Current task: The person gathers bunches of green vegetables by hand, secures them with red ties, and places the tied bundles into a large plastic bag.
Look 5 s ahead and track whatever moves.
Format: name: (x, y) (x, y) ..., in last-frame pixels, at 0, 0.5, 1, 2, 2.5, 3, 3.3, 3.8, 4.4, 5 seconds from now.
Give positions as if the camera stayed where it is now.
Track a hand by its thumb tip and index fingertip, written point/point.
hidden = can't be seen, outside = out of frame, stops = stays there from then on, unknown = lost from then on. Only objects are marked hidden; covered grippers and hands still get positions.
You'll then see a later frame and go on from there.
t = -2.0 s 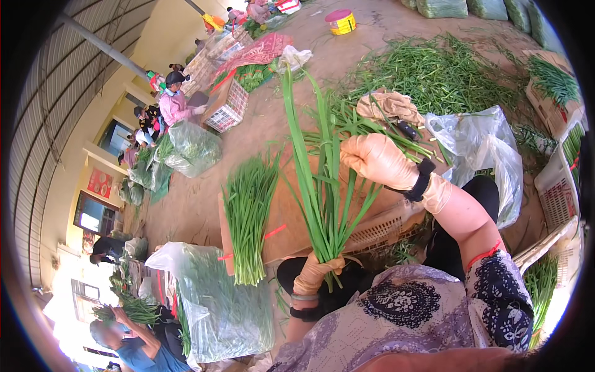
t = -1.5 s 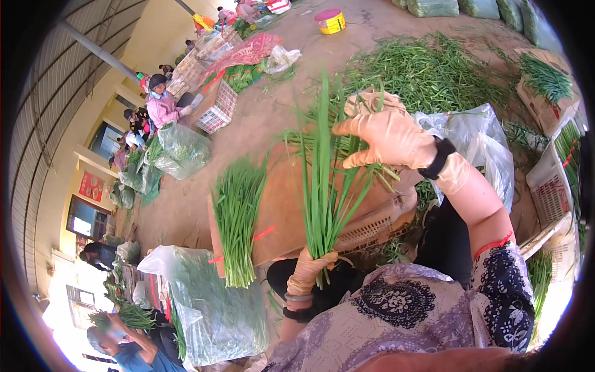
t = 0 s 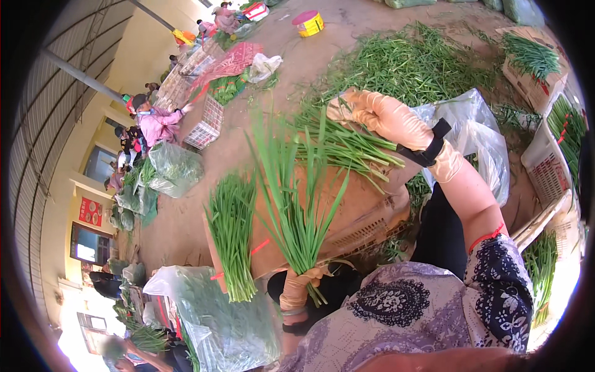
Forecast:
handful of green chives: (297, 212) (296, 214) (316, 211) (262, 216) (277, 221) (235, 232) (232, 240) (265, 207) (273, 205) (308, 203)
loose green chive stalks: (346, 146) (346, 146) (346, 146) (332, 144) (336, 144) (330, 147) (325, 147) (331, 152) (330, 141) (341, 150)
left hand: (317, 271)/(316, 269) (318, 271)/(317, 269) (326, 268)/(326, 264) (291, 230)/(294, 220) (302, 227)/(296, 218) (275, 243)/(266, 229) (265, 256)/(256, 235) (284, 221)/(288, 203) (299, 218)/(302, 208) (319, 219)/(325, 207)
right hand: (358, 119)/(350, 101) (365, 145)/(365, 142) (332, 136)/(339, 125) (376, 141)/(383, 142) (333, 250)/(335, 246) (382, 151)/(392, 148) (382, 149)/(385, 149) (325, 215)/(328, 210) (377, 157)/(378, 156) (347, 254)/(353, 249)

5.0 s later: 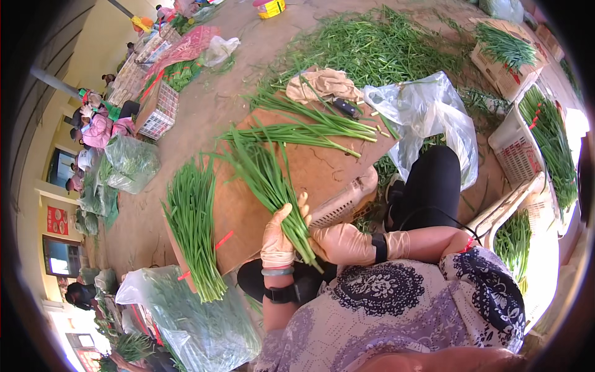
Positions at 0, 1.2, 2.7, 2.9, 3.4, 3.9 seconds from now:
handful of green chives: (271, 191) (237, 202) (253, 201) (226, 205) (216, 210) (208, 216)
loose green chive stalks: (311, 124) (311, 124) (311, 124) (311, 124) (288, 116) (274, 128)
left hand: (285, 207)/(290, 193) (252, 210)/(252, 202) (261, 217)/(264, 204) (244, 227)/(244, 196) (256, 239)/(247, 206) (256, 246)/(243, 212)
right hand: (318, 243)/(324, 236) (285, 243)/(288, 231) (320, 238)/(321, 234) (358, 143)/(361, 141) (344, 107)/(350, 106) (337, 111)/(344, 113)

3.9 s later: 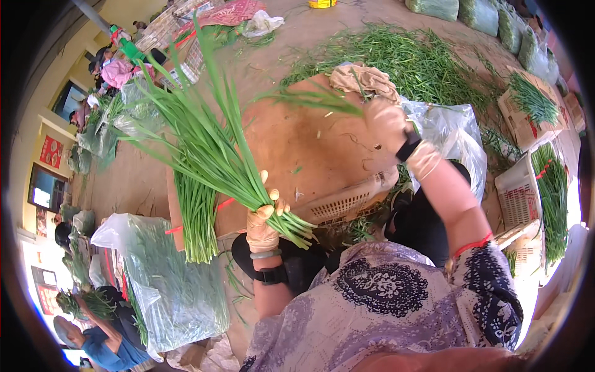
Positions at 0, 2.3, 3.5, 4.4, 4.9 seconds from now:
handful of green chives: (228, 167) (189, 113) (255, 92) (191, 203) hidden
neat bundle of green chives: (197, 206) (197, 206) (197, 206) (197, 206) (199, 195)
left hand: (271, 210)/(263, 173) (207, 137)/(208, 129) (289, 140)/(263, 101) (162, 227)/(159, 216) (212, 210)/(190, 198)
right hand: (377, 106)/(382, 109) (280, 111)/(279, 110) (261, 149)/(254, 118) (165, 188)/(171, 190) (174, 183)/(187, 173)

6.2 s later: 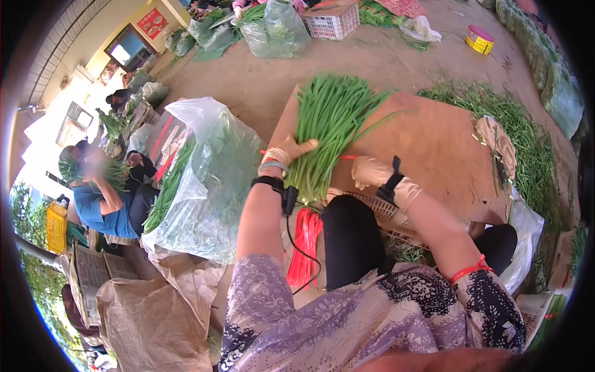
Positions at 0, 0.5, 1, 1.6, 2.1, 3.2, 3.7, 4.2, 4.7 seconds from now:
neat bundle of green chives: (325, 130) (325, 133) (325, 136) (326, 135) (322, 138) (332, 131) (348, 119) stops
translucent plastic bag: (525, 232) (525, 232) (525, 232) (525, 232) (525, 232) (510, 235) (519, 246) (523, 256) (500, 263)
left hand: (318, 145)/(306, 132) (314, 154)/(288, 142) (321, 161)/(287, 143) (324, 159)/(308, 149) (319, 159)/(308, 142) (372, 100)/(367, 78) (524, 255)/(530, 250) (490, 290)/(488, 287) (471, 298)/(473, 286)
right hand: (358, 187)/(361, 185) (329, 194)/(340, 189) (316, 250)/(313, 246) (306, 201)/(303, 182) (301, 253)/(299, 247) (508, 284)/(519, 296) (535, 290)/(538, 288) (542, 320)/(546, 317) (504, 285)/(505, 280)

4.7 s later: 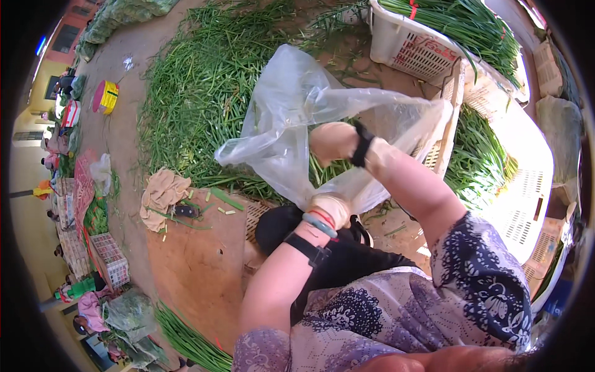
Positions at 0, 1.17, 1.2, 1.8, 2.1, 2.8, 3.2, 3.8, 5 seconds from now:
translucent plastic bag: (316, 126) (294, 136) (293, 136) (287, 100) (188, 125) (163, 285) (172, 270) (167, 310) (155, 267)
large bunch of untrimmed chives: (327, 163) (326, 175) (325, 174) (330, 146) (219, 155) (206, 261) (212, 237) stops
left hand: (344, 222)/(331, 210) (286, 159)/(283, 159) (284, 160)/(281, 160) (282, 121)/(278, 120) (209, 162)/(204, 158) (194, 285)/(192, 279) (176, 253)/(159, 250) (156, 300)/(166, 288) (144, 265)/(144, 257)
right hand: (339, 150)/(333, 146) (344, 140)/(343, 142) (342, 142)/(341, 144) (333, 64)/(325, 64) (149, 93)/(138, 95) (156, 287)/(154, 287) (235, 266)/(206, 273) (205, 297)/(195, 302) (150, 220)/(135, 178)

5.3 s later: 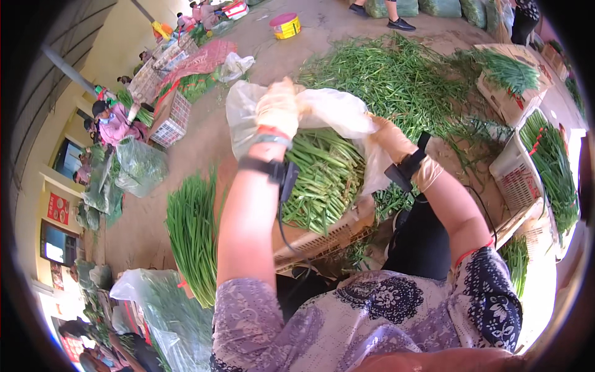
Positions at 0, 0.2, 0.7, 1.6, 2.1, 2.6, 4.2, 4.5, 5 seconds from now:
translucent plastic bag: (321, 112) (311, 113) (304, 122) (272, 76) (308, 54) (336, 38) hidden (463, 92) (476, 145)
large bunch of untrimmed chives: (318, 175) (318, 175) (320, 191) (280, 188) (287, 173) (291, 171) (284, 161) (291, 161) (307, 159)
left hand: (304, 99)/(291, 87) (344, 139)/(351, 137) (364, 126)/(375, 126) (319, 228)/(311, 230) (323, 233)/(316, 235) (325, 235)/(318, 237) (322, 223)/(315, 225) (327, 220)/(325, 214) (456, 127)/(461, 73)
right hand: (364, 122)/(356, 115) (376, 141)/(369, 134) (356, 142)/(344, 127) (273, 16)/(257, 9) unknown

